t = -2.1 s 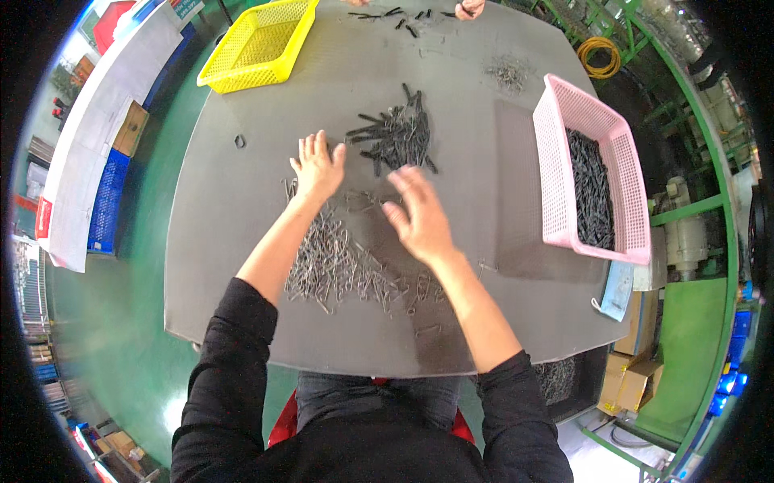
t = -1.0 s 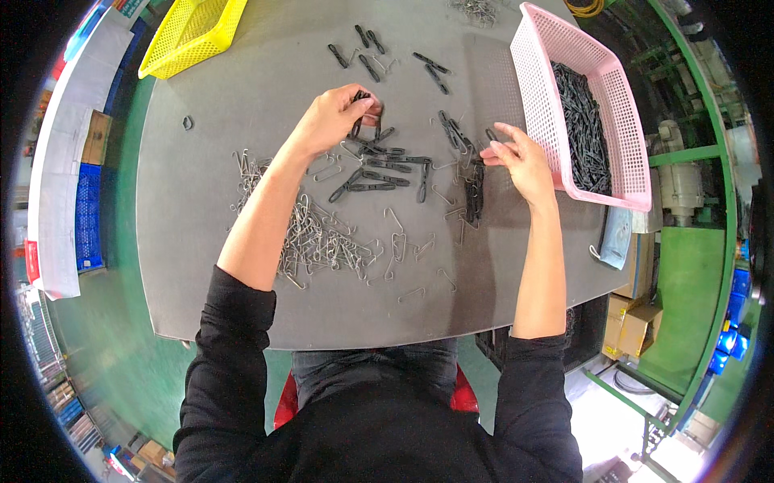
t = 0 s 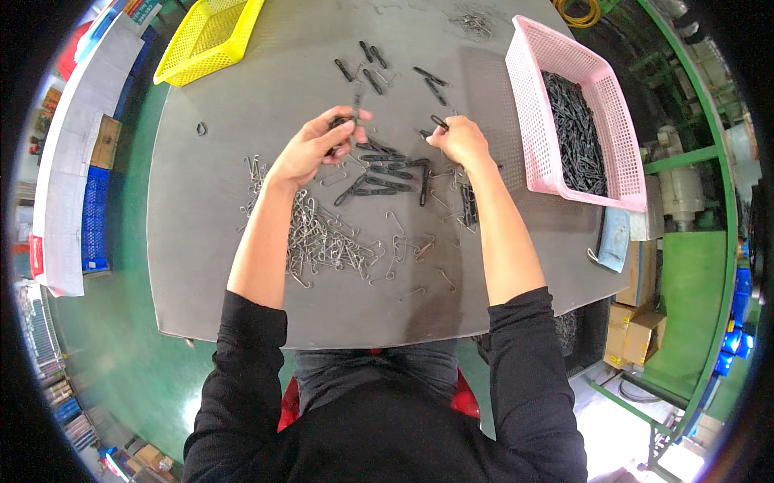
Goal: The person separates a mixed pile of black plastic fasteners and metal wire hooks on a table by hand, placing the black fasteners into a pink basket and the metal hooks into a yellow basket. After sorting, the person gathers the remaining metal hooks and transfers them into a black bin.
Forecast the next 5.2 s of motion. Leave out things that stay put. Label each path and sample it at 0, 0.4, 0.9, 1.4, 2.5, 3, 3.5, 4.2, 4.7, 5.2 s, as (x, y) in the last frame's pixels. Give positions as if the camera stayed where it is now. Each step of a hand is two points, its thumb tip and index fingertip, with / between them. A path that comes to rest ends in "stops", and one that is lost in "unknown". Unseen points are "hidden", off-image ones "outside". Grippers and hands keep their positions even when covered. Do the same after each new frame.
bunch of black plastic fasteners: (385, 170) (385, 170) (378, 173) (386, 172) (471, 191) (471, 191) (471, 191) (472, 195) (437, 200) (434, 201)
left hand: (352, 123)/(366, 122) (321, 132)/(333, 136) (364, 184)/(348, 177) (332, 157)/(339, 165) (353, 214)/(356, 198) (349, 169)/(335, 162) (609, 92)/(579, 83) (432, 170)/(428, 153) (384, 181)/(376, 175) (398, 183)/(407, 170)
right hand: (430, 139)/(445, 136) (453, 120)/(454, 123) (372, 149)/(385, 142) (411, 163)/(420, 153) (519, 98)/(530, 89) (401, 175)/(411, 167) (613, 142)/(628, 138) (482, 180)/(486, 170) (481, 191)/(484, 174) (448, 193)/(453, 189)

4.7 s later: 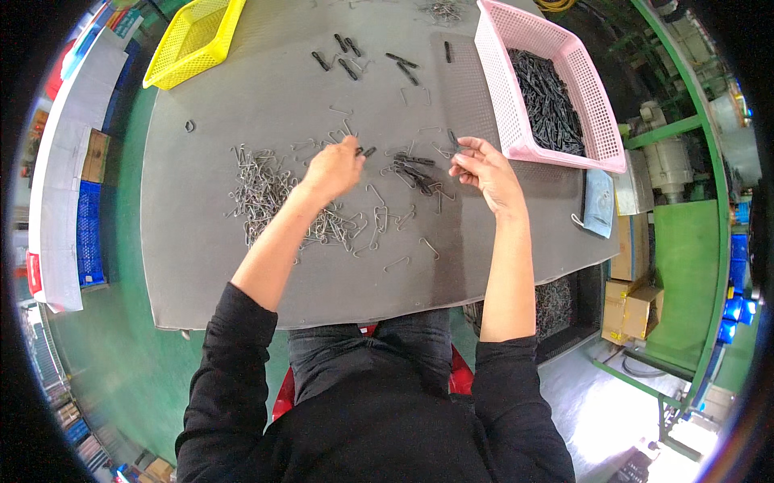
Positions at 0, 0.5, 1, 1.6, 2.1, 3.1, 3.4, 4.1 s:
bunch of black plastic fasteners: (415, 173) (411, 173) (420, 168) (439, 180) (457, 157) hidden hidden hidden
left hand: (364, 160)/(355, 155) (374, 155)/(383, 144) (403, 163)/(382, 153) (355, 147)/(355, 148) (396, 111)/(402, 115) (358, 72)/(347, 65) (365, 75)/(358, 69) (396, 89)/(383, 82)
right hand: (456, 161)/(459, 145) (425, 166)/(431, 162) (426, 167)/(435, 149) (449, 164)/(447, 164) (462, 170)/(474, 163) (441, 56)/(445, 51) (407, 59)/(414, 60) (438, 88)/(430, 84)

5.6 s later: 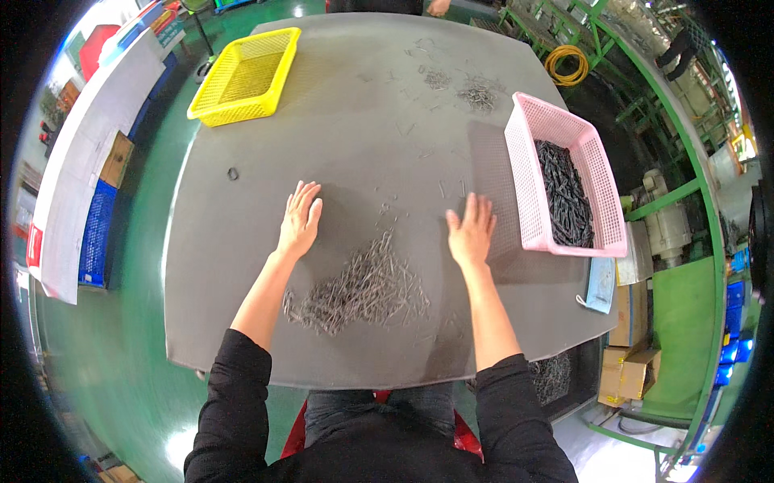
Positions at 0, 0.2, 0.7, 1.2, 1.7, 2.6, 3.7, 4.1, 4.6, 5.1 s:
large pile of metal wire hooks: (360, 290) (360, 290) (360, 290) (360, 290) (360, 290) (360, 290) (360, 290) (360, 290) (367, 284) (388, 281)
small pile of metal wire hooks: (476, 95) (476, 95) (484, 110) (475, 139) (386, 257) (386, 257) (386, 257) (396, 280) hidden hidden
left hand: (321, 200)/(319, 184) (346, 155)/(339, 140) (356, 95)/(343, 82) (354, 98)/(341, 85) (354, 97)/(344, 85) (353, 98)/(341, 85) (303, 112)/(296, 104) (392, 216)/(400, 197) (264, 259)/(252, 241) (397, 253)/(408, 245)
right hand: (445, 213)/(467, 192) (409, 186)/(425, 158) (495, 100)/(518, 108) (464, 83)/(465, 81) (458, 59)/(474, 58) (418, 88)/(415, 74) (438, 183)/(439, 161) (409, 203)/(408, 182) (386, 252)/(390, 221) (325, 316)/(319, 296)

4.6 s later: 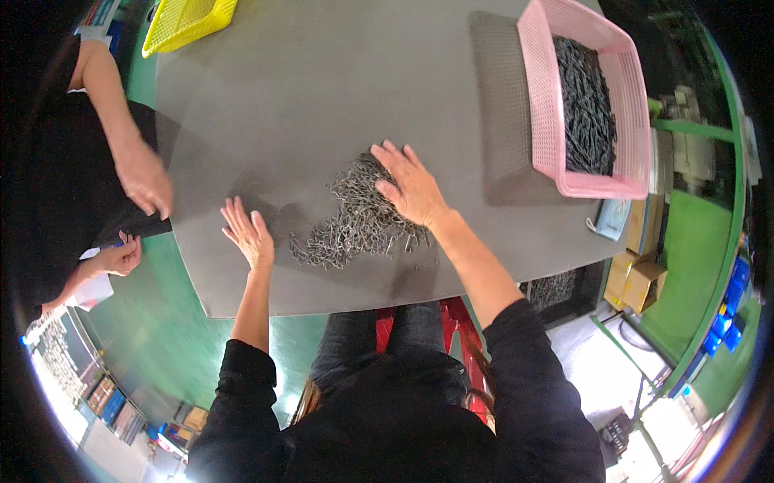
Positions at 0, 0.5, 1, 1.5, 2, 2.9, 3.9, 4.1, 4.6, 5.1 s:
large pile of metal wire hooks: (363, 217) (386, 202) (484, 199) (506, 208) stops
black bin partly filled with hooks: (559, 292) (559, 292) (559, 292) (559, 292) (559, 292) (564, 290) (617, 300) (607, 278) (575, 232) (582, 240)
red plastic armchair: (435, 344) (435, 344) (435, 344) (435, 344) (416, 393) (497, 389) stops
left hand: (260, 210)/(243, 194) (389, 184)/(402, 168) (485, 187)/(493, 178) (438, 212)/(450, 189) (439, 247)/(455, 229) (489, 273)/(507, 240) (506, 277)/(515, 243) (512, 278)/(533, 246) (523, 277)/(540, 260) (515, 277)/(535, 270)
right hand: (377, 184)/(378, 148) (330, 250)/(320, 233) (436, 235)/(432, 220) (507, 341)/(511, 341) (456, 361)/(451, 361) (536, 318)/(534, 313) (601, 318)/(598, 316) (595, 290)/(592, 289) (567, 235)/(564, 235) (630, 211)/(640, 207)

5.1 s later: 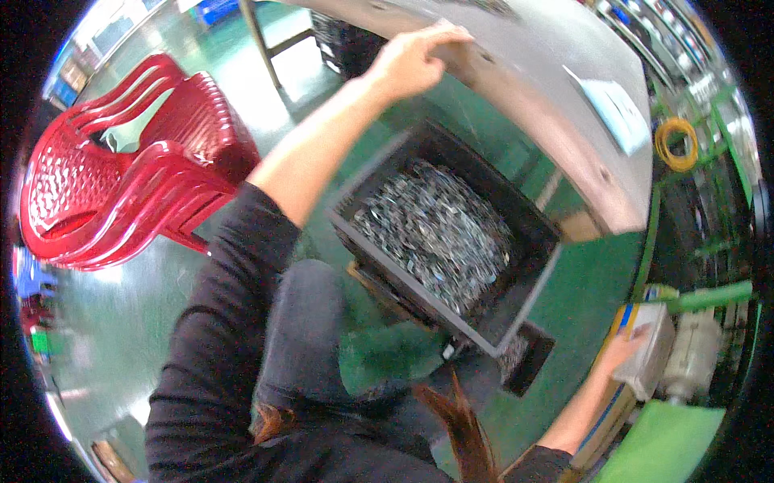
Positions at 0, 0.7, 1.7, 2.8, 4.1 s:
shallow black plastic bin: (347, 42) (346, 42) hidden (345, 72) (260, 94)
left hand: (424, 53)/(461, 33) (341, 26)/(338, 22) (320, 18)/(317, 16) (307, 62)/(308, 60) (195, 110)/(204, 119)
right hand: (622, 331)/(640, 330) (451, 70)/(461, 34) (457, 81)/(451, 45) (450, 79)/(441, 31) (307, 90)/(323, 99)

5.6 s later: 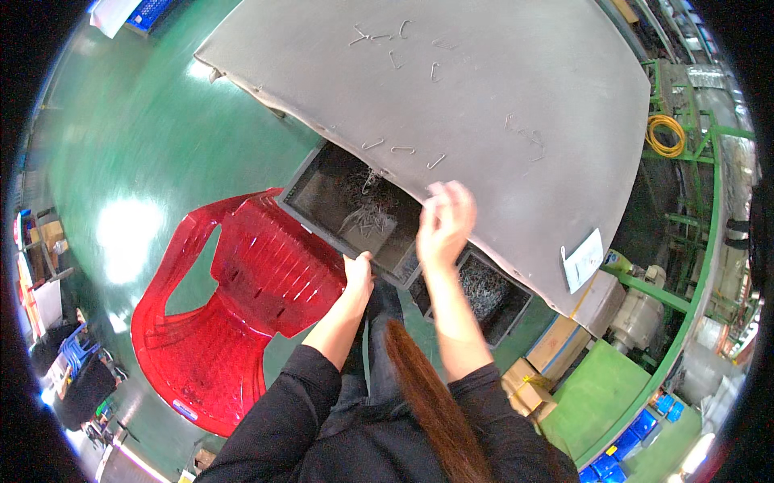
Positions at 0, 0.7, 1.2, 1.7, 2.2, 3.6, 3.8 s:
large pile of metal wire hooks: (368, 208) (343, 177) (324, 172) (324, 194) (333, 205) (388, 360) (456, 388)
shallow black plastic bin: (360, 211) (346, 202) (335, 193) (331, 205) (336, 204) (343, 280) (411, 314)
left hand: (370, 254)/(354, 244) (356, 239)/(347, 231) (356, 239)/(342, 228) (346, 250)/(333, 234) (344, 249)/(330, 236) (315, 342)/(312, 331) (360, 370)/(359, 349)
right hand: (436, 200)/(443, 186) (385, 39)/(398, 18) (363, 196)/(342, 173) (353, 221)/(349, 188) (375, 193)/(383, 182) (465, 353)/(465, 343) (486, 380)/(485, 371)

